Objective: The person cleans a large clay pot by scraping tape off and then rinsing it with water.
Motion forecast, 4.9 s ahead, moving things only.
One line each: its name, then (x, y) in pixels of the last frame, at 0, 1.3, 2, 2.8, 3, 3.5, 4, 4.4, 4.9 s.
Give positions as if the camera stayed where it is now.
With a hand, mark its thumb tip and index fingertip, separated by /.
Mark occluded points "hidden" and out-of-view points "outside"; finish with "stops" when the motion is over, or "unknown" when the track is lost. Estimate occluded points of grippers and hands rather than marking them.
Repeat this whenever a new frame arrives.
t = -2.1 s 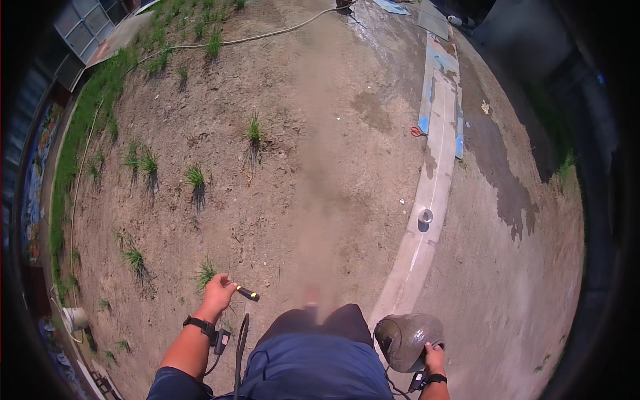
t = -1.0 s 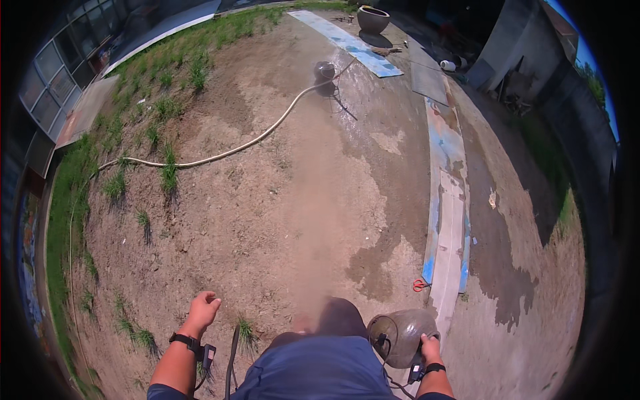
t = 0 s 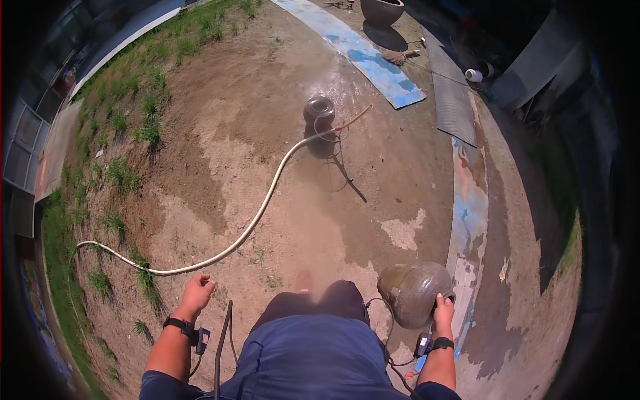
large gray-brown clay pot: (415, 294) (412, 124) (406, 102) (410, 106) (411, 106) (409, 106) (409, 106) (409, 104) (427, 114)
white water hose with nozzle: (255, 222) (255, 222) (255, 222) (255, 222) (255, 222) (255, 222) (255, 222) (255, 222) (289, 134)
left hand: (213, 280)/(209, 276) (302, 127)/(299, 130) (388, 106)/(380, 105) (383, 115)/(376, 116) (384, 117)/(377, 115) (382, 117)/(375, 117) (382, 119)/(376, 119) (382, 119)/(377, 119) (367, 121)/(368, 114)
right hand: (439, 292)/(436, 301) (443, 103)/(440, 111) (446, 90)/(442, 96) (450, 93)/(448, 99) (450, 93)/(449, 100) (449, 91)/(446, 96) (448, 90)/(445, 96) (447, 87)/(444, 93) (444, 84)/(442, 90)

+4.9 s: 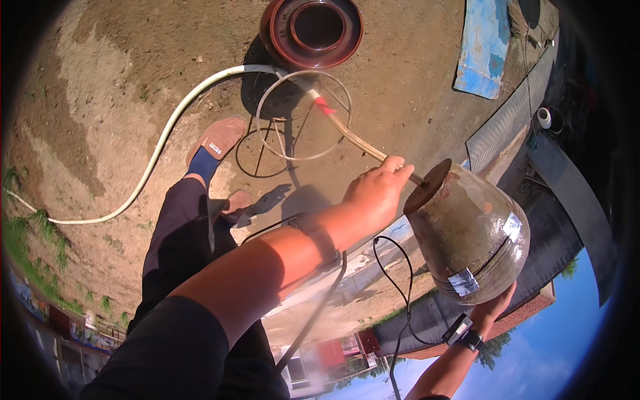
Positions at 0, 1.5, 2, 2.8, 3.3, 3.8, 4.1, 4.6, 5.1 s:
large gray-brown clay pot: (468, 232) (457, 230) (421, 210) (376, 180) (373, 180) (373, 188) (372, 189) (340, 165) (318, 147)
white water hose with nozzle: (178, 112) (185, 101) (187, 94) (187, 94) (229, 68) (219, 69) (215, 68) (200, 65) (138, 123)
left hand: (388, 189)/(408, 165) (390, 172)/(393, 168) (257, 97)/(257, 93) (241, 93)/(241, 87) (220, 88)/(223, 83) (202, 84)/(203, 82) (199, 86)/(196, 84) (183, 89)/(181, 89) (194, 95)/(194, 78)
right hand: (512, 279)/(507, 262) (510, 278)/(502, 260) (489, 259)/(475, 245) (407, 247)/(402, 242) (391, 257)/(400, 252) (385, 269)/(395, 260) (379, 271)/(391, 261) (351, 256)/(371, 243) (311, 212)/(325, 227)

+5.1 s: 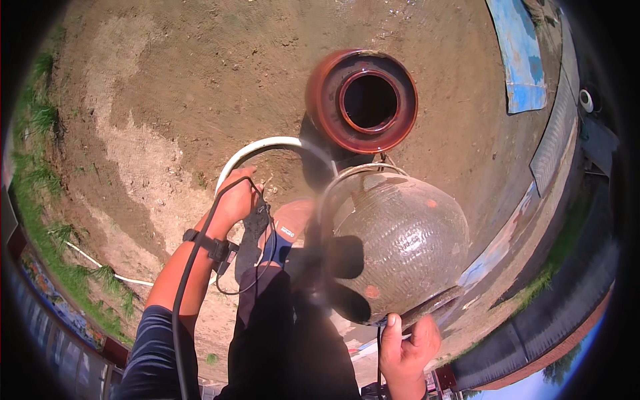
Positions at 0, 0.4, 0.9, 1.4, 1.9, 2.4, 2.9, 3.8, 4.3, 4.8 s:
large gray-brown clay pot: (394, 248) (407, 265) (404, 290) (403, 269) (405, 267) (404, 258) (405, 255) (396, 242) (391, 249) (391, 249)
left hand: (257, 185)/(253, 165) (251, 192)/(253, 178) (373, 321)/(328, 261) (406, 305)/(324, 272) (401, 307)/(365, 261) (394, 305)/(375, 255) (394, 304)/(382, 251) (383, 310)/(359, 248) (293, 324)/(272, 286) (232, 386)/(220, 367)
right hand: (390, 315)/(403, 328) (385, 294)/(400, 308) (448, 273)/(474, 247) (439, 256)/(462, 203) (425, 274)/(453, 242) (408, 278)/(436, 257) (403, 283)/(430, 261) (404, 278)/(431, 261) (401, 328)/(414, 304) (385, 372)/(384, 362)

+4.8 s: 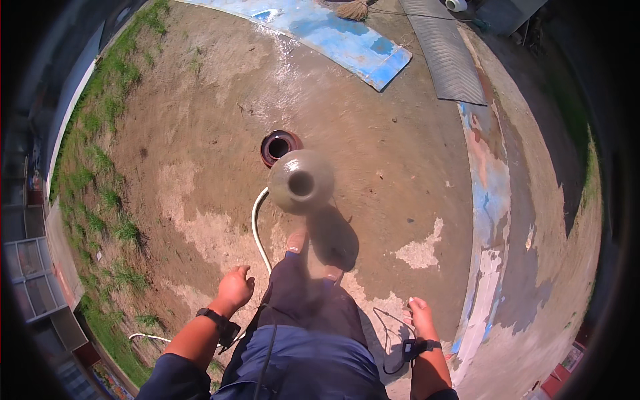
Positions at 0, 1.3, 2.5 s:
left hand: (252, 277)/(246, 265) (277, 172)/(277, 170) (237, 266)/(227, 269)
right hand: (408, 297)/(410, 295) (314, 295)/(321, 290) (331, 315)/(334, 310)

